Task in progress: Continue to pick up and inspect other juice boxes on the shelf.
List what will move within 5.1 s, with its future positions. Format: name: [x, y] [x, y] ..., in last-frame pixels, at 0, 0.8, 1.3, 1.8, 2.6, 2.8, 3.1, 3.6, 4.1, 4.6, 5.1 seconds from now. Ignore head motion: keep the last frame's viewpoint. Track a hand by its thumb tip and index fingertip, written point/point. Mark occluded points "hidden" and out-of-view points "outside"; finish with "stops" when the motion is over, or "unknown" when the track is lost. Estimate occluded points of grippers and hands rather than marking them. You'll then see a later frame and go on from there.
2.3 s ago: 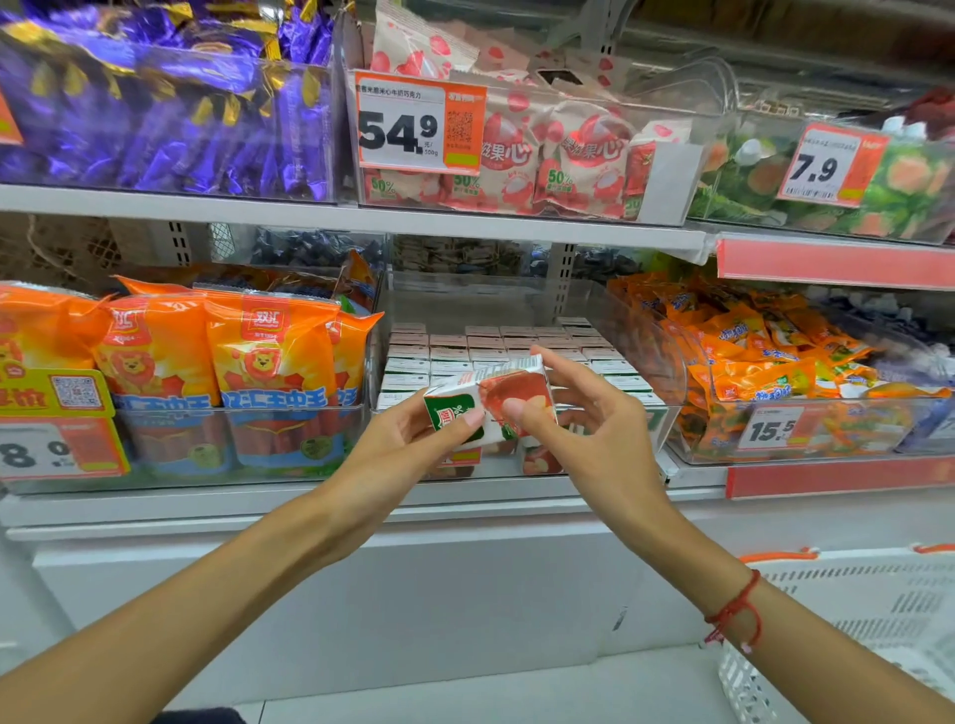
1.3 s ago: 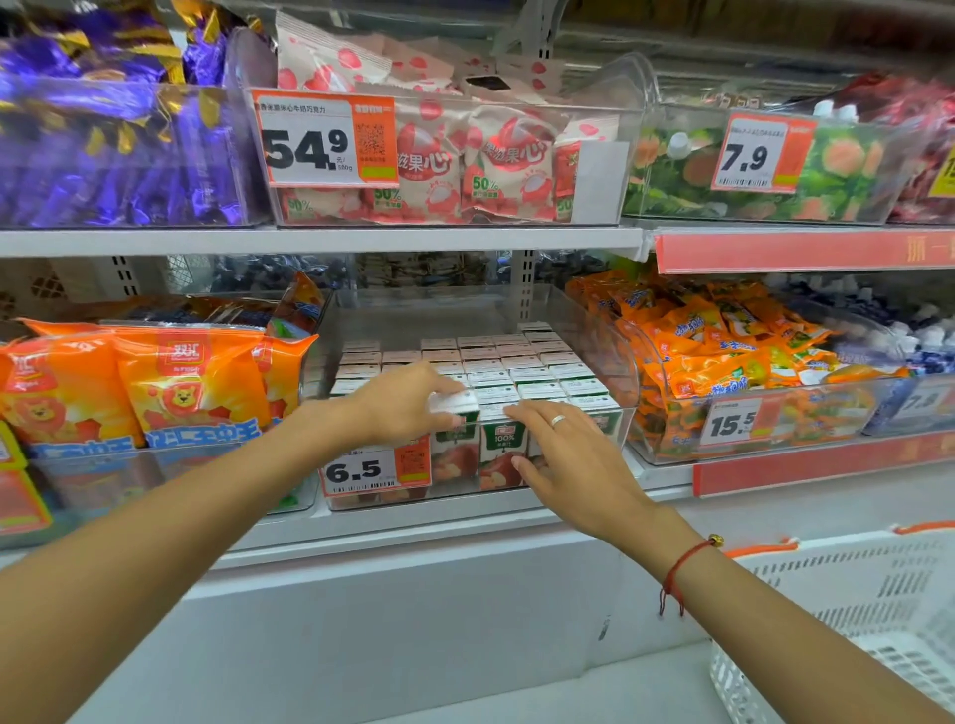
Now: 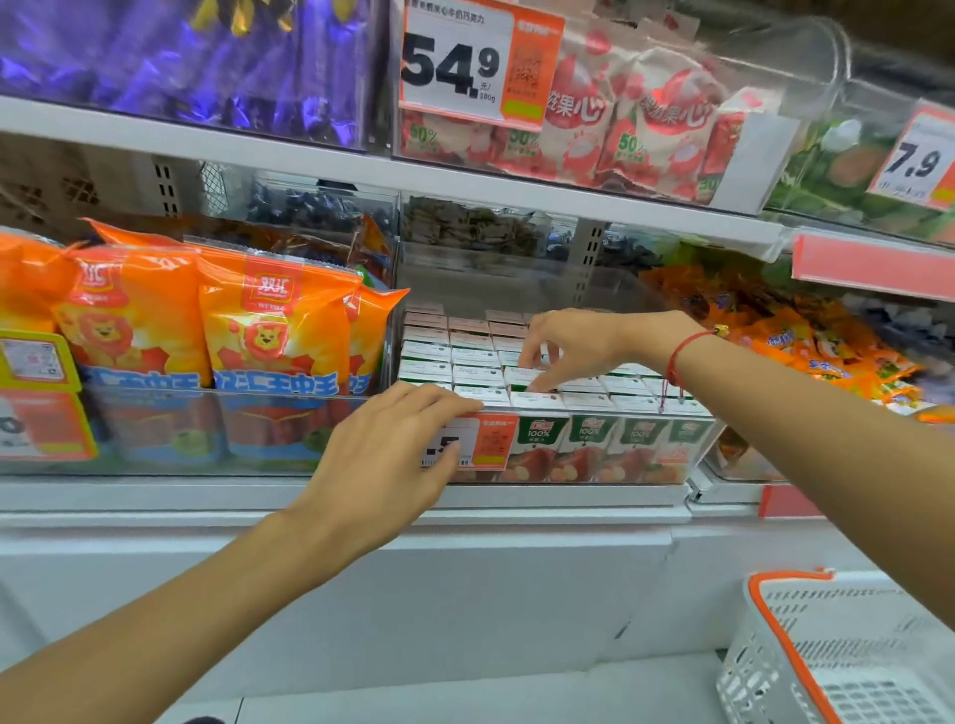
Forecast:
green and white apple juice box: [528, 379] [604, 498] [563, 494] [553, 499] [548, 464] [552, 463] [554, 466] [544, 468] [547, 466] [554, 469] [518, 445]
left hand: [464, 439]/[480, 388] [585, 465]/[579, 442] [558, 491]/[547, 474] [553, 499]/[548, 458] [546, 463]/[551, 455] [552, 456]/[557, 453] [554, 450]/[542, 420] [533, 445]/[544, 432] [550, 444]/[548, 432] [538, 499]/[544, 419] [511, 415]/[486, 381]
right hand: [522, 384]/[519, 367] [598, 418]/[604, 406] [588, 462]/[564, 455] [570, 469]/[568, 458] [559, 481]/[549, 435] [558, 483]/[548, 436] [542, 502]/[563, 437] [552, 494]/[529, 466] [507, 524]/[559, 462] [588, 461]/[561, 478] [547, 492]/[535, 421]

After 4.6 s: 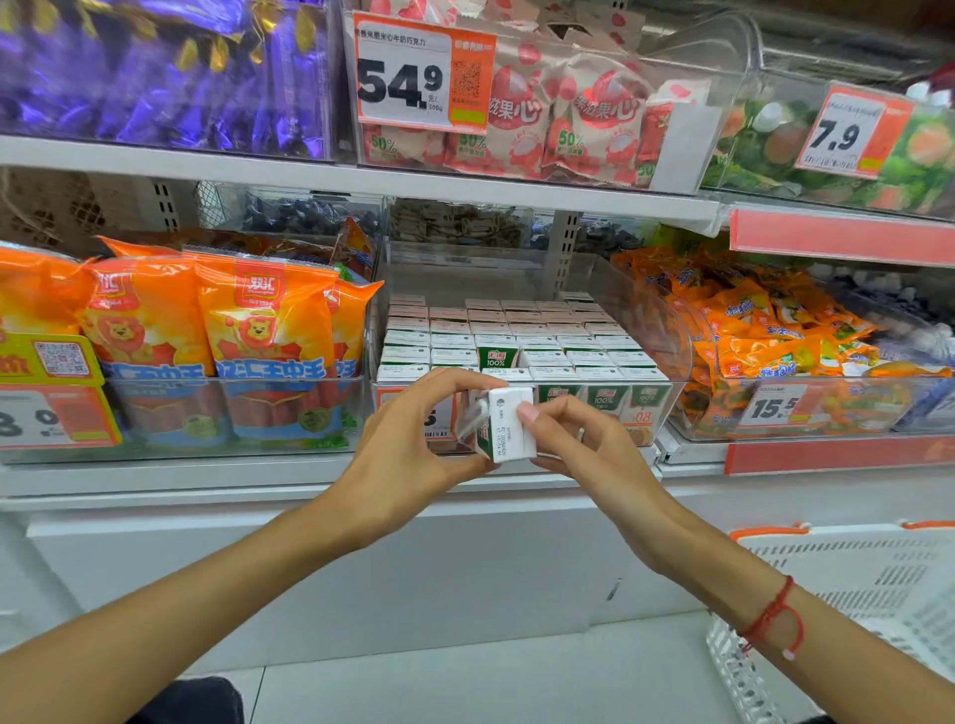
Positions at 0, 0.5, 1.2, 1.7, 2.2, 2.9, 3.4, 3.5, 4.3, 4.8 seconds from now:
green and white apple juice box: [504, 424] [477, 408] [507, 434] [511, 389] [519, 412] [496, 327] [505, 352] [503, 359] stops
left hand: [498, 455]/[500, 385] [472, 384]/[454, 358] [487, 388]/[479, 411] [500, 388]/[504, 361] [522, 430]/[521, 367] [494, 331]/[484, 300] [503, 356]/[512, 332] [501, 359]/[507, 348] [454, 401]/[466, 370] [418, 437]/[446, 384]
right hand: [528, 413]/[515, 433] [502, 446]/[490, 387] [522, 402]/[494, 424] [500, 456]/[526, 381] [536, 430]/[536, 376] [558, 372]/[549, 363] [560, 375]/[550, 363] [560, 375]/[550, 363] [484, 359]/[496, 364] [491, 346]/[492, 340]

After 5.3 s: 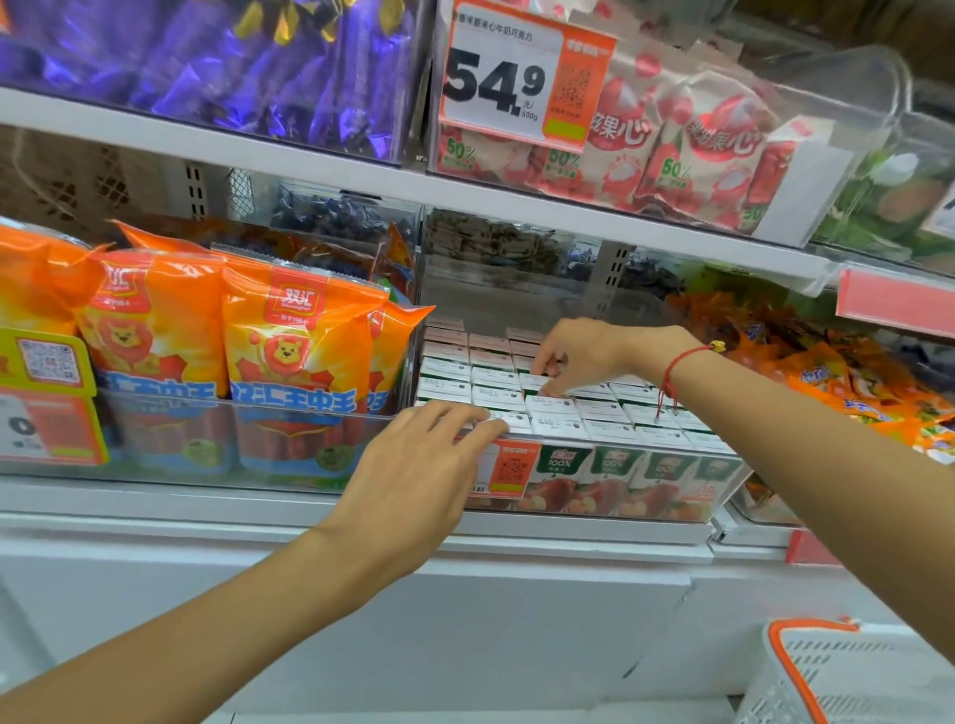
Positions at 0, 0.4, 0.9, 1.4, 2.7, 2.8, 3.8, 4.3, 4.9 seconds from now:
green and white apple juice box: [545, 385] [566, 342] [610, 497] [563, 486] [561, 478] [561, 490] [553, 472] [587, 467] [546, 501]
left hand: [482, 456]/[513, 404] [479, 454]/[510, 402] [601, 444]/[615, 461] [559, 464]/[573, 472] [553, 445]/[571, 451] [563, 461]/[565, 461] [582, 505]/[553, 407] [609, 520]/[597, 423] [543, 460]/[539, 517]
right hand: [535, 391]/[535, 378] [583, 323]/[580, 299] [633, 425]/[621, 407] [590, 494]/[567, 475] [550, 533]/[567, 487] [539, 543]/[578, 491] [575, 541]/[571, 448] [641, 469]/[602, 454] [594, 488]/[558, 492]

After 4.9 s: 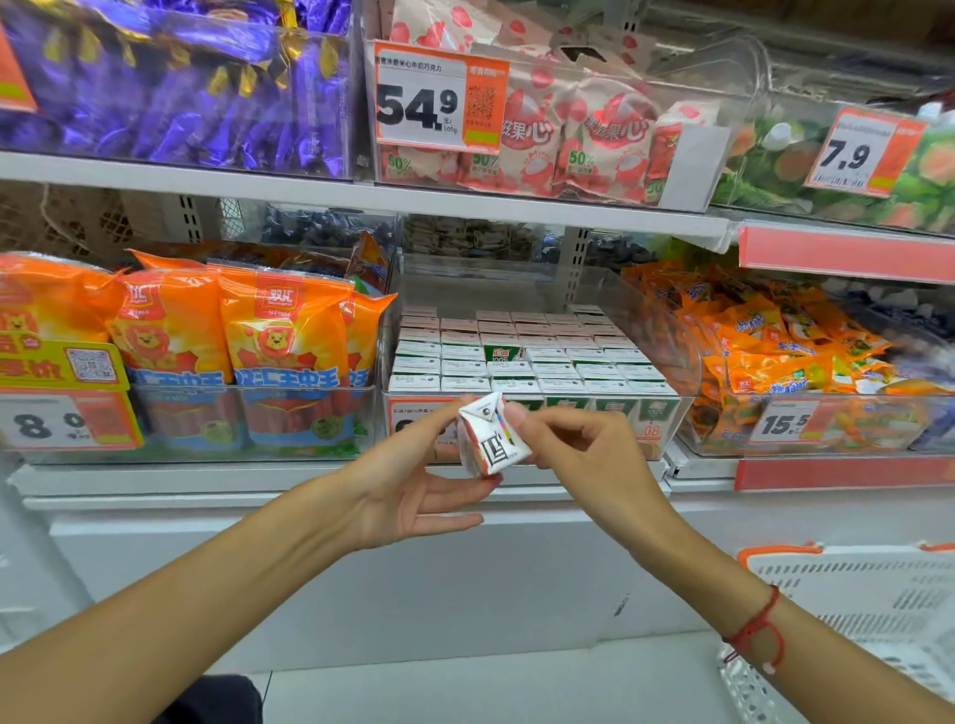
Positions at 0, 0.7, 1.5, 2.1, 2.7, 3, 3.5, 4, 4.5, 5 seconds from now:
green and white apple juice box: [491, 436] [497, 383] [495, 349] [503, 324] [510, 356] stops
green and white apple juice box: [503, 351] [503, 351] [503, 351] [503, 351] [503, 351] [503, 351] [504, 341] [504, 324] [514, 353] [518, 439]
left hand: [483, 402]/[495, 455] [470, 365]/[470, 348] [504, 378]/[473, 335] [500, 329]/[497, 293] [504, 351]/[517, 344] [495, 336]/[504, 330] [502, 346]/[492, 338] [501, 313]/[490, 305] [484, 296]/[483, 299] [513, 402]/[513, 395]
right hand: [511, 412]/[491, 422] [526, 411]/[500, 408] [546, 391]/[550, 349] [564, 389]/[555, 370] [562, 390]/[554, 370] [562, 389]/[554, 369] [563, 389]/[553, 370] [563, 389]/[555, 371] [570, 365]/[541, 365] [528, 421]/[510, 427]

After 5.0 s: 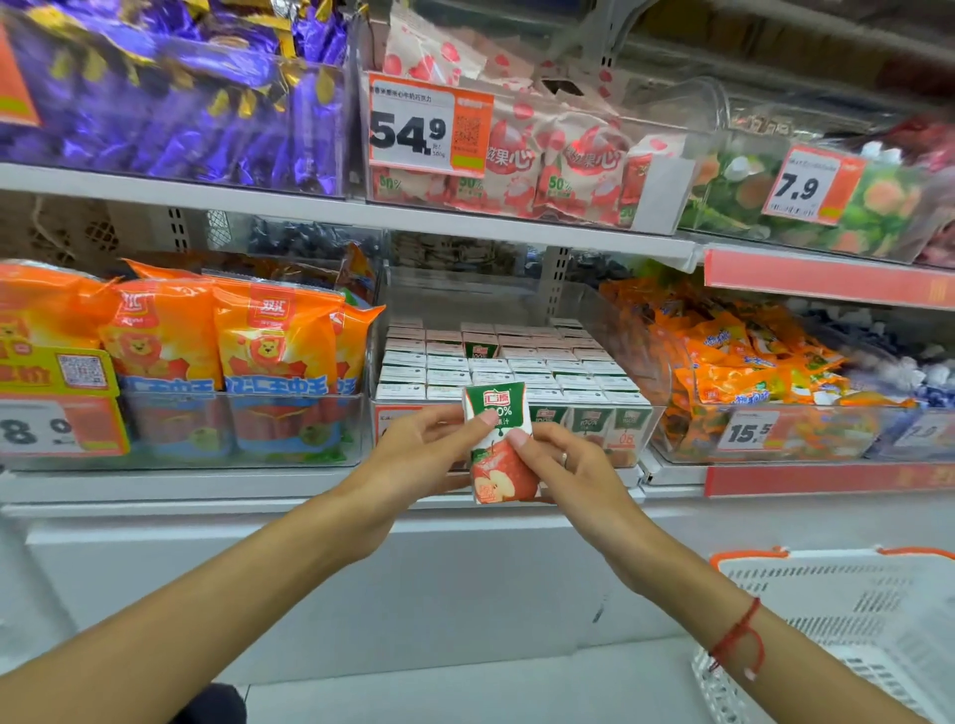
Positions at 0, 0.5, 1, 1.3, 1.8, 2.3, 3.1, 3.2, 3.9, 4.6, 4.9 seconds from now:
green and white apple juice box: [500, 443] [482, 437] [484, 454] [496, 447] [502, 444] [500, 444] [501, 434] [493, 433] [511, 459] [489, 446] [483, 428]
left hand: [495, 409]/[495, 403] [475, 404]/[477, 406] [502, 435]/[494, 412] [503, 428]/[497, 401] [490, 430]/[492, 430] [485, 428]/[499, 436] [511, 446]/[490, 399] [497, 426]/[477, 396] [496, 426]/[486, 461] [492, 412]/[495, 424] [475, 402]/[485, 429]
right hand: [510, 427]/[492, 434] [501, 447]/[487, 433] [498, 452]/[498, 446] [517, 444]/[506, 434] [490, 478]/[518, 436] [525, 452]/[512, 439] [526, 473]/[531, 397] [516, 475]/[514, 402] [537, 430]/[514, 438] [498, 479]/[494, 428] [487, 459]/[502, 408]

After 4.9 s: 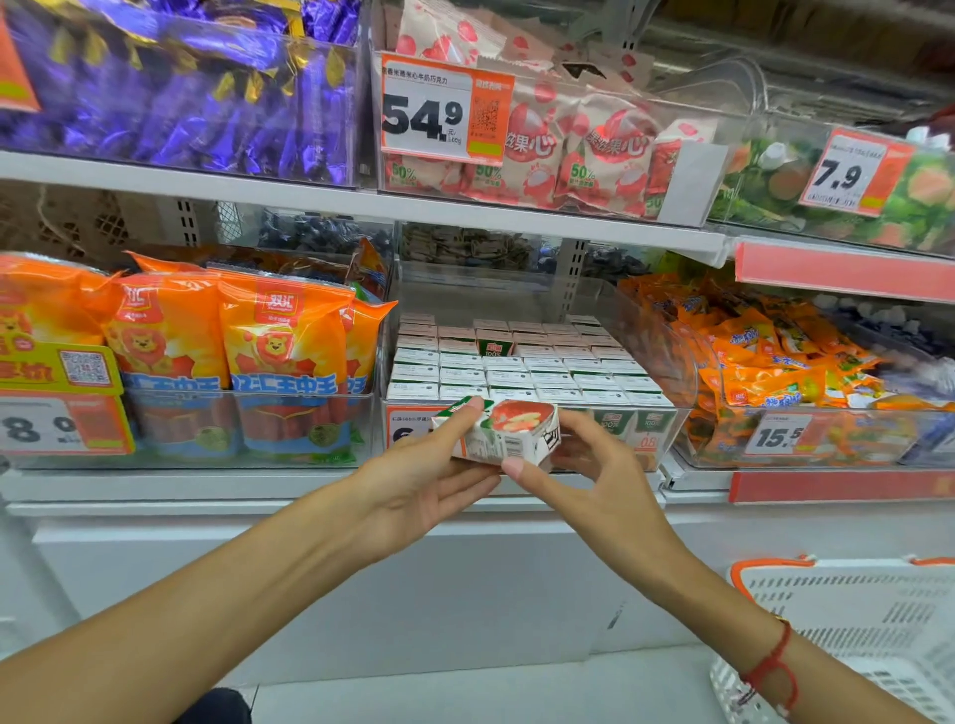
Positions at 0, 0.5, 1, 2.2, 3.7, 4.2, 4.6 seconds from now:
green and white apple juice box: [500, 431] [515, 441] [499, 346] [500, 353] [494, 350] [494, 350] hidden
green and white apple juice box: [495, 343] [495, 343] [495, 343] [495, 343] [495, 337] [508, 315] [541, 363]
left hand: [492, 403]/[502, 432] [529, 470]/[521, 423] [520, 370]/[502, 308] [495, 349]/[499, 341] [475, 377]/[476, 378] [475, 379]/[474, 378] [476, 371]/[479, 375]
right hand: [506, 466]/[520, 410] [516, 475]/[530, 403] [537, 386]/[539, 346] [552, 388]/[548, 376] [486, 343]/[486, 332] [512, 314]/[514, 286] [553, 337]/[550, 324]

